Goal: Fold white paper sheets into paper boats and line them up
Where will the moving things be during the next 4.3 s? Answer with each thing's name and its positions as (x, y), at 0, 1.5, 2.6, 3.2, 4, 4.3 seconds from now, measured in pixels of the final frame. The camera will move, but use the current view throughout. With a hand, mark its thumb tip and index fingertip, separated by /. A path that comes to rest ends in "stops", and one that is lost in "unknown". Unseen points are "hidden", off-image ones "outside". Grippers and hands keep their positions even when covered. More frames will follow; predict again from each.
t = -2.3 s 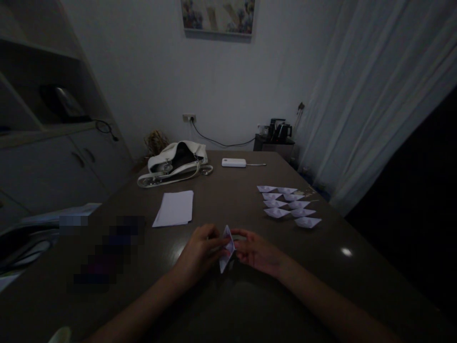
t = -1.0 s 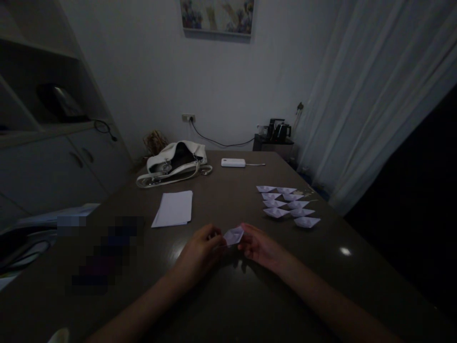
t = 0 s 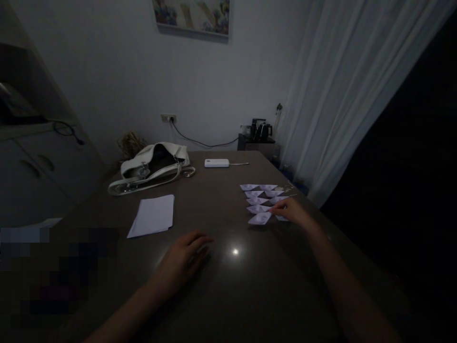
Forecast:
white paper sheet: (154, 214) (154, 214) (154, 213) (163, 212) (208, 241) (210, 248)
left hand: (206, 249)/(214, 242) (203, 248)/(211, 242) (153, 228)/(158, 223) (160, 221)/(165, 218) (198, 235)/(197, 234) (190, 231)/(194, 241)
right hand: (270, 210)/(271, 214) (283, 196)/(282, 202) (267, 201)/(269, 208) (251, 210)/(252, 200) (223, 231)/(223, 229) (229, 231)/(224, 234)

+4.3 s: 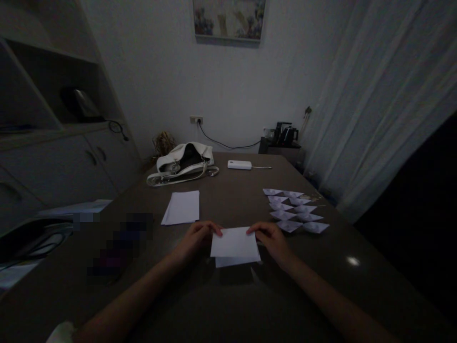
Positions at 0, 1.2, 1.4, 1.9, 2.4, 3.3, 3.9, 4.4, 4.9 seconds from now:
white paper sheet: (235, 245) (230, 251) (230, 251) (229, 249) (229, 250) (228, 251) stops
left hand: (216, 226)/(219, 236) (226, 240)/(225, 241) (226, 240)/(225, 240) (225, 240)/(227, 235) (225, 241)/(227, 238) (224, 243)/(226, 240) (222, 245)/(216, 244) stops
right hand: (252, 232)/(247, 235) (243, 244)/(240, 237) (244, 244)/(241, 240) (245, 242)/(238, 234) (244, 242)/(237, 238) (236, 243)/(228, 237) (254, 244)/(243, 237) (233, 248)/(224, 237) (244, 244)/(238, 232)

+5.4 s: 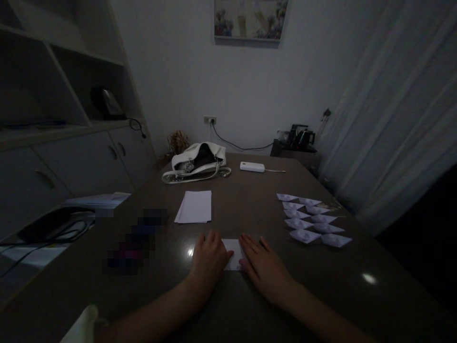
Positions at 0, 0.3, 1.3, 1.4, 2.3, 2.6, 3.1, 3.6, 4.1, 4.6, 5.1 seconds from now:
white paper sheet: (233, 254) (236, 253) (239, 263) (239, 264) (245, 261) stops
left hand: (229, 250)/(221, 246) (226, 247)/(220, 239) (230, 253)/(234, 254) (231, 255)/(235, 255) (234, 256)/(244, 247) (235, 256)/(245, 249) (235, 259)/(251, 251) (236, 260)/(248, 258) (234, 260)/(239, 256) (239, 260)/(243, 258) (234, 264)/(245, 254)
right hand: (243, 260)/(239, 240) (250, 251)/(248, 237) (252, 260)/(244, 260) (253, 259)/(245, 262) (252, 249)/(247, 246) (252, 252)/(245, 248) (253, 250)/(245, 246) (254, 250)/(244, 245) (254, 252)/(245, 247) (255, 251)/(245, 242) (254, 254)/(248, 253)

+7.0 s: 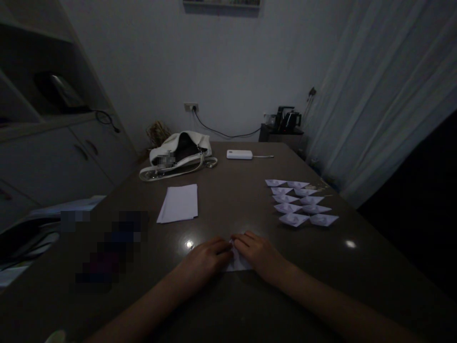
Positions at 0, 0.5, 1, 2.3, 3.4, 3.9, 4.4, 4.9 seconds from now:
left hand: (229, 261)/(233, 262) (229, 260)/(234, 262) (230, 258)/(234, 261) (231, 263)/(240, 262) (230, 258)/(236, 260) (232, 233)/(236, 235) (220, 249)/(220, 254) (227, 273)/(228, 255)
right hand: (238, 248)/(232, 247) (240, 246)/(234, 246) (240, 249)/(237, 253) (243, 249)/(237, 253) (244, 275)/(235, 259) (239, 279)/(232, 261) (242, 281)/(233, 260) (250, 268)/(234, 259)

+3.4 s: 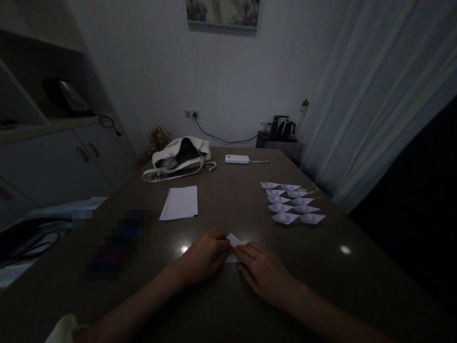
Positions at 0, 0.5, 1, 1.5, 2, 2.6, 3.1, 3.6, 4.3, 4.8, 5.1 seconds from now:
left hand: (227, 251)/(233, 253) (230, 230)/(233, 232) (218, 244)/(218, 248) (224, 265)/(225, 249) (224, 257)/(224, 259) (225, 248)/(226, 252) (225, 251)/(231, 257) (226, 251)/(228, 252) (223, 249)/(229, 249) (226, 247)/(231, 242) (226, 246)/(231, 244)
right hand: (240, 267)/(231, 253) (236, 270)/(229, 254) (238, 271)/(230, 254) (245, 260)/(231, 253) (245, 262)/(238, 254) (239, 248)/(238, 249) (251, 247)/(249, 244) (240, 262)/(235, 248) (244, 246)/(242, 249) (244, 249)/(241, 239) (245, 248)/(243, 240)

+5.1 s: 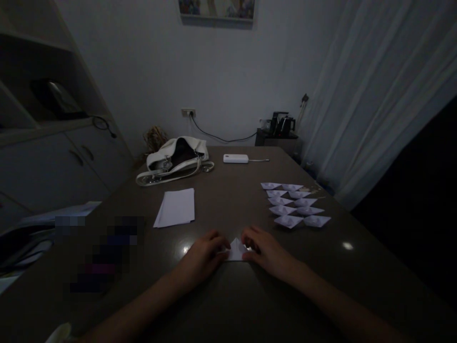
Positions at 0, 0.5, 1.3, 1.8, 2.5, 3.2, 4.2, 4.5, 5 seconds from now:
white paper sheet: (236, 251) (235, 250) (235, 252) (236, 250) (237, 250) (235, 240) (237, 249) (241, 253) (242, 264)
left hand: (225, 254)/(230, 252) (229, 267)/(231, 267) (211, 266)/(214, 277) (214, 264)/(219, 270) (227, 262)/(229, 254) (233, 256)/(231, 251) (233, 260)/(232, 254) (233, 266)/(235, 242) (237, 272)/(241, 254)
right hand: (245, 256)/(243, 247) (239, 263)/(234, 266) (266, 258)/(255, 262) (259, 253)/(252, 255) (258, 252)/(255, 252) (229, 251)/(228, 250) (235, 246)/(236, 236) (234, 247)/(234, 237) (231, 263)/(235, 249)

